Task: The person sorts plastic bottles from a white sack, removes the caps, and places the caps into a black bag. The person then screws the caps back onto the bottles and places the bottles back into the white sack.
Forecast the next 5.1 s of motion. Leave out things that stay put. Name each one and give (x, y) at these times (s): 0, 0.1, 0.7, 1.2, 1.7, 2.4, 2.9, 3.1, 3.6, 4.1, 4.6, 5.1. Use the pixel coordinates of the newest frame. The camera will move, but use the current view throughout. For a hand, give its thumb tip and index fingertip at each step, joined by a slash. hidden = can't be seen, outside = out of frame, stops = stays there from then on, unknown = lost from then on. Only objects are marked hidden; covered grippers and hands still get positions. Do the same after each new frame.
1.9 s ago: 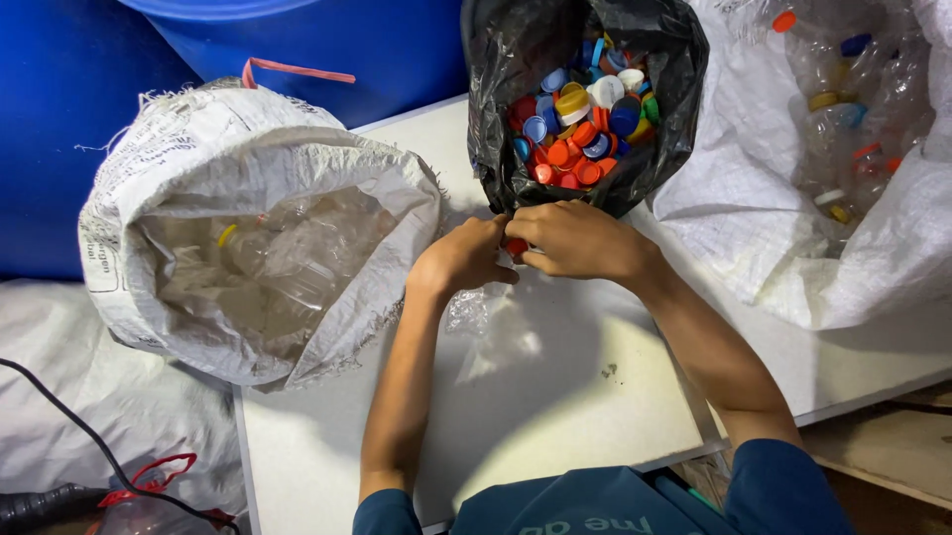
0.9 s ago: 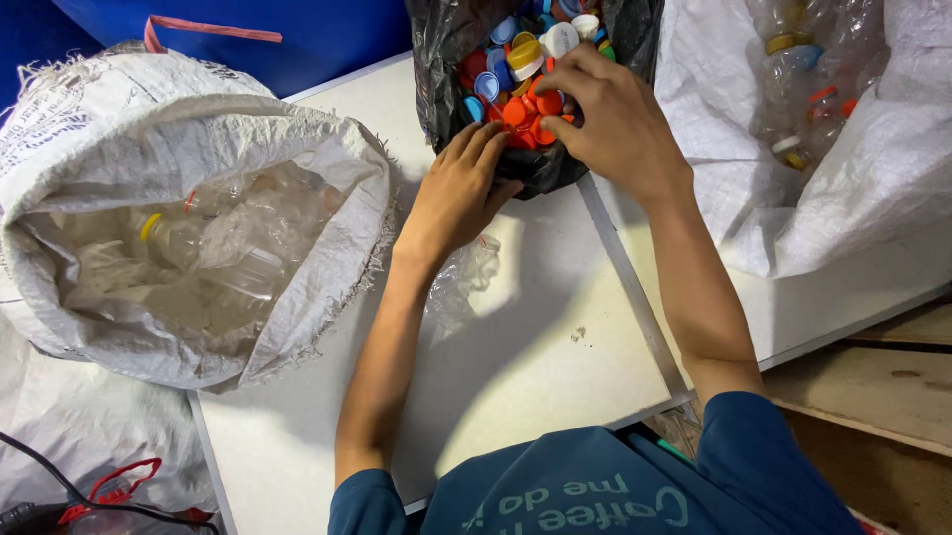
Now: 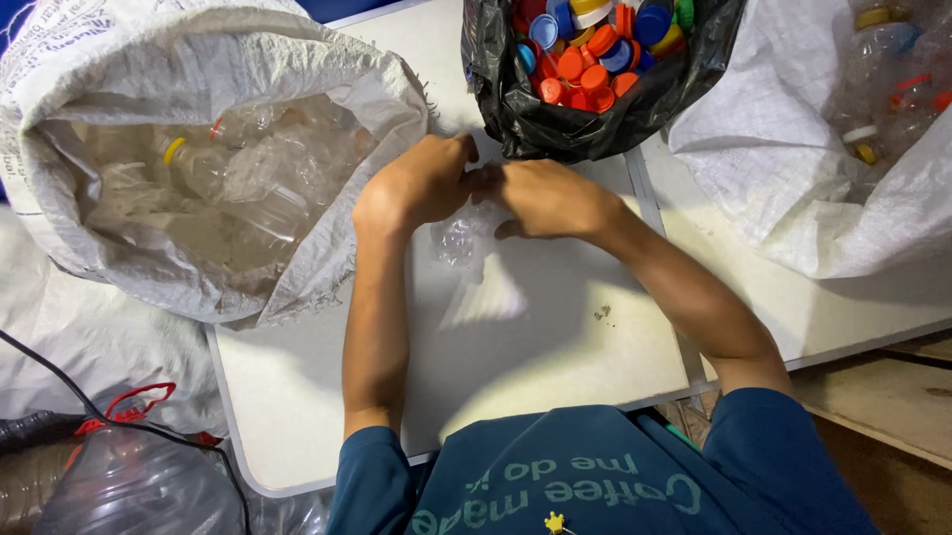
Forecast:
clear plastic bottle with red neck ring: (464, 232) (457, 209) (527, 114) (536, 156) (561, 102) (563, 124) (566, 151) (584, 152) (594, 139) (590, 143) (580, 143) (579, 144)
left hand: (484, 185)/(465, 169) (494, 162)/(469, 142) (519, 143)/(517, 93) (540, 189)/(535, 195) (573, 125)/(545, 99) (540, 124)/(536, 140) (530, 125)/(557, 158) (547, 145)/(580, 149) (577, 167)/(567, 154) (586, 180)/(561, 146) (585, 182)/(562, 138) (589, 185)/(565, 131)
right hand: (502, 240)/(481, 204) (499, 218)/(502, 174) (533, 107)/(531, 85) (571, 70)/(563, 131) outside/(576, 37) (618, 6)/(592, 72) (648, 41)/(615, 92) (649, 66)/(628, 107) (637, 31)/(621, 96) (628, 38)/(621, 102) (593, 52)/(604, 98) (593, 55)/(602, 104)

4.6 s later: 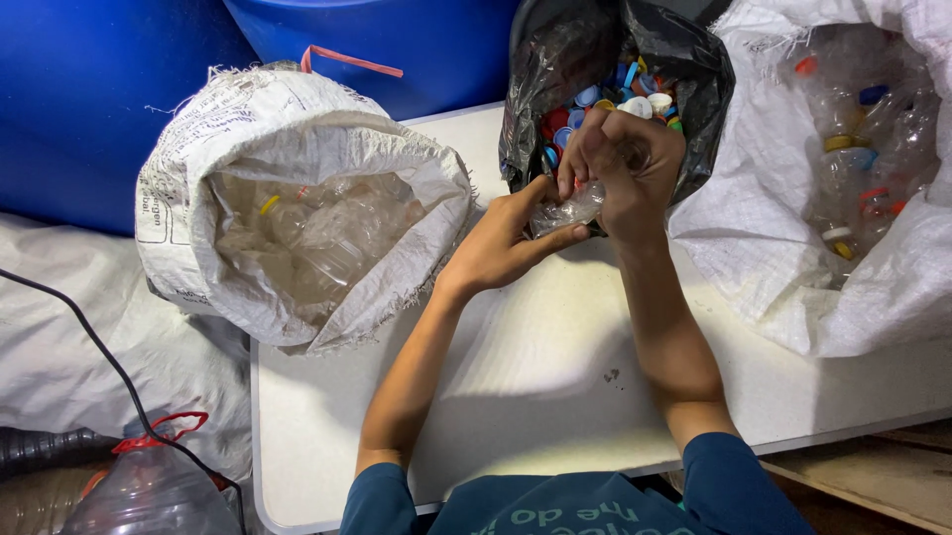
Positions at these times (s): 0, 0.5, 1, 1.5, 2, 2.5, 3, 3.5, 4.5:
clear plastic bottle with red neck ring: (577, 201) (577, 201) (574, 201) (570, 197) (568, 199) (566, 197) (565, 186) (560, 183) (558, 195)
left hand: (584, 235)/(565, 200) (587, 237)/(567, 194) (585, 235)/(562, 201) (584, 233)/(560, 200) (581, 232)/(560, 192) (582, 233)/(563, 184) (583, 213)/(548, 174) (578, 209)/(540, 176) (557, 212)/(563, 196)
right hand: (587, 133)/(597, 168) (587, 135)/(596, 172) (582, 132)/(593, 171) (579, 130)/(592, 168) (573, 133)/(589, 170) (569, 131)/(581, 167) (577, 108)/(583, 149) (573, 100)/(577, 145) (564, 134)/(568, 158)

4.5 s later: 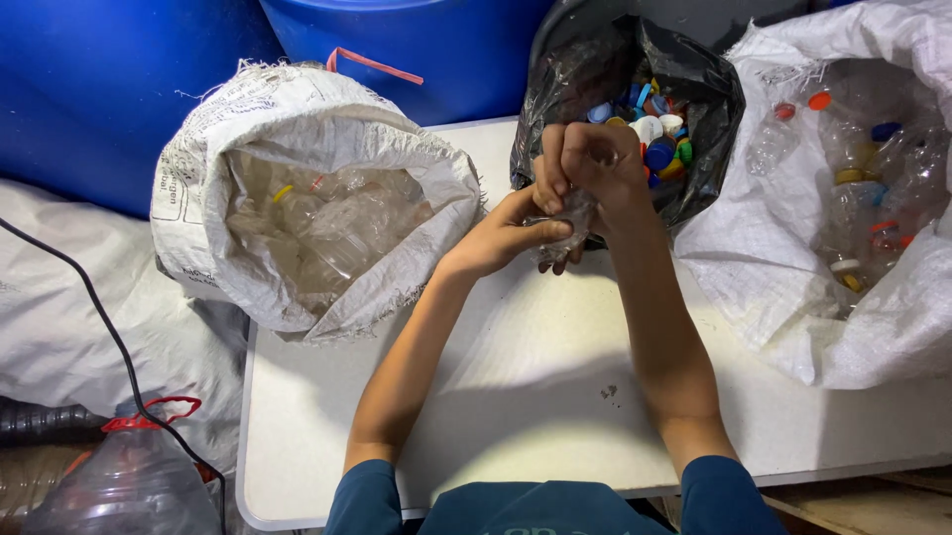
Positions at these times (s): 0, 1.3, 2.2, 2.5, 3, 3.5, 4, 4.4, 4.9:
clear plastic bottle with red neck ring: (568, 213) (513, 169) hidden hidden hidden (369, 209) stops
red bottle cap: (784, 111) (784, 111) (784, 111) (784, 111) (784, 111) (784, 111) (784, 111) (784, 111) (717, 74)
left hand: (567, 229)/(574, 214) (484, 169)/(477, 168) (293, 178)/(294, 140) (302, 186)/(305, 148) (457, 177)/(449, 172) (738, 240)/(799, 229) (736, 247)/(774, 221) (744, 250)/(774, 220) (790, 181)/(789, 129)
right hand: (576, 153)/(579, 177) (555, 120)/(539, 125) (359, 209)/(330, 191) (334, 228)/(327, 211) (563, 177)/(570, 181) (876, 184)/(888, 137) (778, 177)/(793, 137) (808, 169)/(822, 153) (840, 181)/(844, 170)

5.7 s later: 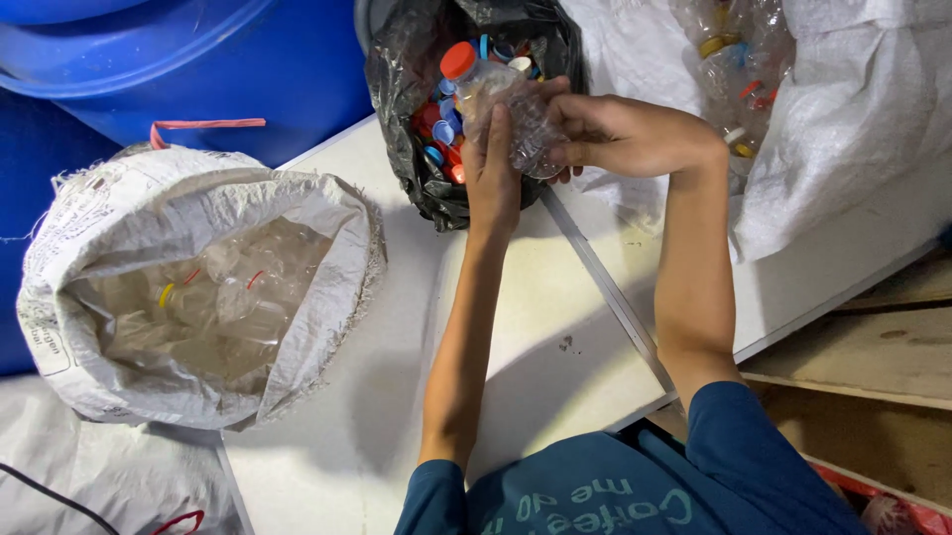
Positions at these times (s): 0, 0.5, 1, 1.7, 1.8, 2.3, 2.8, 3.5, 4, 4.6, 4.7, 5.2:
small clear plastic bottle: (509, 116) (521, 103) (523, 100) (519, 98) (519, 95) (511, 102) (509, 102) (502, 103) (512, 143) (504, 168) (489, 169) (438, 261)
red bottle cap: (458, 61) (477, 41) (484, 37) (485, 30) (488, 27) (485, 29) (489, 25) (487, 27) (538, 54) hidden hidden hidden
left hand: (496, 104)/(538, 83) (493, 100)/(543, 85) (490, 102)/(531, 81) (486, 99)/(526, 82) (485, 101)/(525, 83) (480, 99)/(520, 81) (480, 100)/(515, 84) (480, 103)/(512, 83) (509, 128)/(531, 127) (508, 149)/(502, 129) (502, 153)/(490, 117) (465, 223)/(480, 215)
right hand: (553, 158)/(552, 147) (558, 151)/(546, 136) (552, 152)/(555, 142) (548, 150)/(541, 138) (548, 152)/(540, 140) (531, 160)/(519, 139) (531, 163)/(523, 144) (521, 164)/(528, 142) (512, 81)/(492, 51) (508, 77)/(531, 113) (498, 91)/(518, 126) (465, 179)/(495, 197)

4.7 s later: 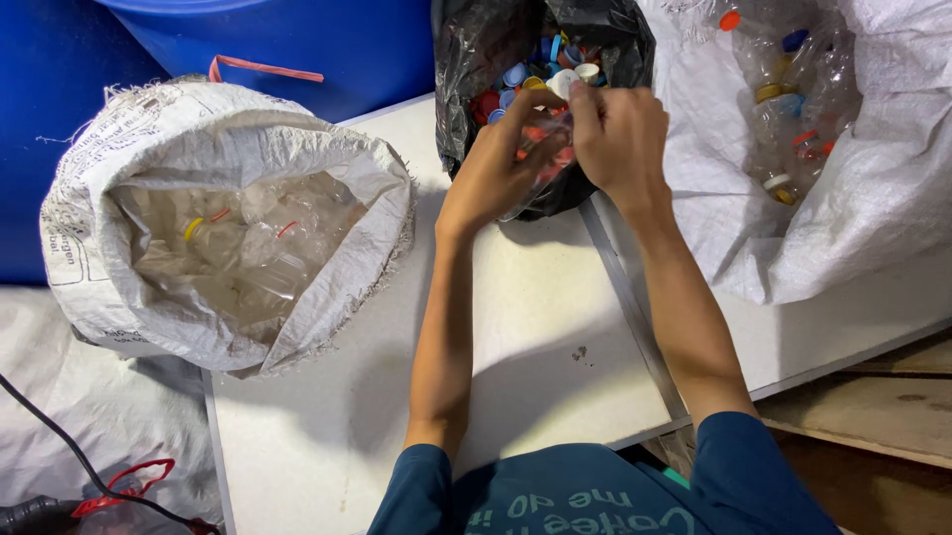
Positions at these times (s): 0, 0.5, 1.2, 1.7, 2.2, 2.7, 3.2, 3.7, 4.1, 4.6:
small clear plastic bottle: (543, 156) (480, 233) (463, 246) (473, 239) (473, 239) (449, 272) (460, 276) (481, 269) (481, 269) (468, 269)
red bottle cap: hidden hidden (510, 194) (518, 185) (516, 187) (514, 159) (516, 182) (547, 132) hidden hidden
left hand: (565, 139)/(560, 102) (517, 200)/(529, 197) (473, 221)/(502, 222) (493, 222)/(500, 204) (496, 224)/(500, 203) (477, 260)/(486, 237) (489, 261)/(495, 234) (513, 183)/(514, 146) (478, 168)/(481, 151) (470, 180)/(466, 175)
right hand: (572, 79)/(581, 118) (528, 155)/(550, 180) (504, 224)/(506, 179) (517, 214)/(512, 169) (513, 215)/(508, 168) (514, 174)/(511, 141) (512, 196)/(508, 169) (556, 134)/(545, 113) (505, 249)/(498, 226) (489, 277)/(469, 249)

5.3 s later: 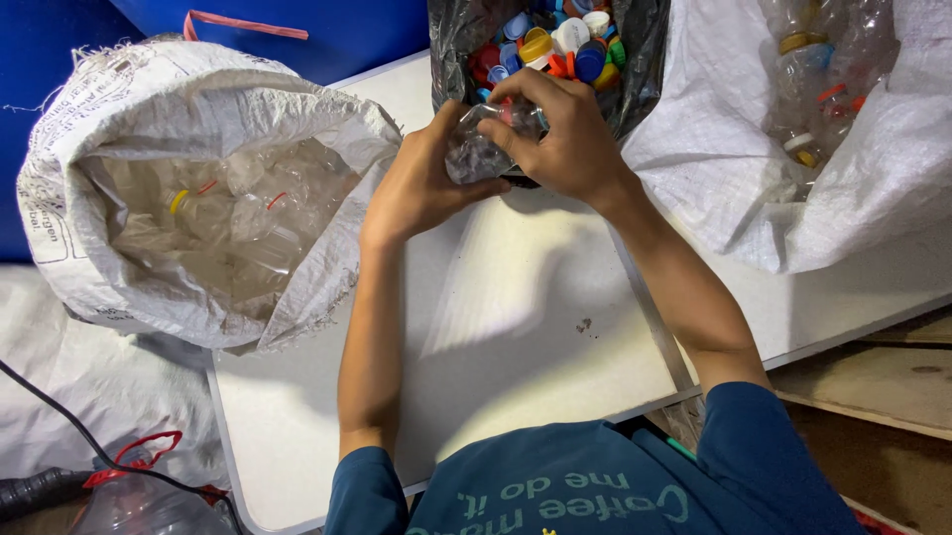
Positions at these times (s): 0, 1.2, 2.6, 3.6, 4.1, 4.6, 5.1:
small clear plastic bottle: (491, 140) (506, 197) hidden hidden hidden hidden hidden
clear plastic bottle with white cap: (790, 117) (790, 117) (790, 117) (790, 117) (758, 104) (734, 93) (646, 88)
left hand: (509, 189)/(482, 121) (522, 222)/(508, 228) (104, 266)/(34, 213) (533, 253)/(511, 228) (709, 221)/(726, 192) (714, 176)/(727, 119) (635, 133)/(667, 72)
right hand: (482, 132)/(494, 102) (526, 193)/(529, 195) (145, 230)/(129, 210) (581, 125)/(573, 108) (758, 112)/(789, 84) (719, 63)/(723, 55) (679, 66)/(655, 58)

